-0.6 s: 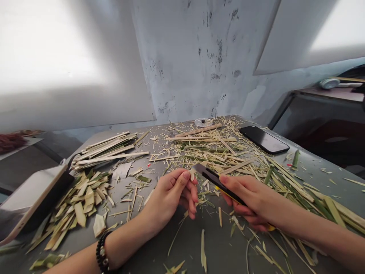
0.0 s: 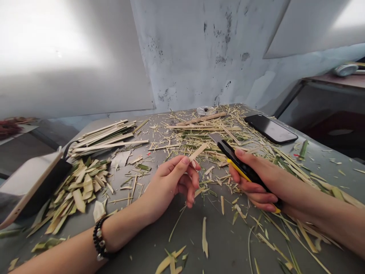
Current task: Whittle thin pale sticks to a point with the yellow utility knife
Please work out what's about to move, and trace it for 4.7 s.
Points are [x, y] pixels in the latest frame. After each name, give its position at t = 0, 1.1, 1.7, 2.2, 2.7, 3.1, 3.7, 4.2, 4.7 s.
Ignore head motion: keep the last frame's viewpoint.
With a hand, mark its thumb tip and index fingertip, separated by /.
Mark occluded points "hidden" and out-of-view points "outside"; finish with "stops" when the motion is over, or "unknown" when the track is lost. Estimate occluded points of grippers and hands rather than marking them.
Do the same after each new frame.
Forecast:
yellow and black utility knife: [245, 171] [244, 163] [256, 153] [246, 158] [246, 158] [245, 158] [244, 159] stops
short flat pale stick: [196, 153] [218, 178] [223, 155] [219, 161] [219, 163] [218, 163] [218, 164] [218, 164] [217, 166]
left hand: [192, 158]/[199, 171] [205, 173]/[213, 200] [200, 170]/[192, 194] [203, 171]/[191, 196] [192, 160]/[182, 186] [192, 159]/[186, 187] [191, 158]/[214, 162] [207, 177]/[217, 164] [209, 176]/[220, 188]
right hand: [232, 149]/[234, 179] [229, 175]/[229, 181] [235, 153]/[245, 166] [229, 159]/[240, 170] [228, 159]/[240, 171] [229, 160]/[244, 174] [227, 162]/[243, 175] [229, 160]/[242, 174] [226, 163]/[237, 174]

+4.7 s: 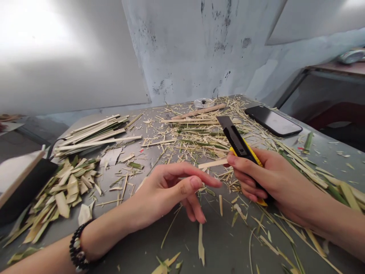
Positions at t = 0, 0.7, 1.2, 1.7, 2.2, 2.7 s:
yellow and black utility knife: [244, 158] [241, 164] [254, 145] [319, 134] [305, 135] outside
short flat pale stick: [214, 164] [211, 186] [210, 179] [221, 183] [228, 199] [251, 151]
left hand: [205, 178]/[218, 190] [211, 178]/[213, 183] [207, 176]/[214, 177] [217, 208]/[229, 200] [216, 199]/[222, 200] [231, 169]/[244, 164]
right hand: [225, 161]/[237, 172] [220, 169]/[226, 179] [254, 140]/[238, 122] [247, 146]/[236, 138] [248, 156]/[234, 151] [287, 136]/[263, 129]

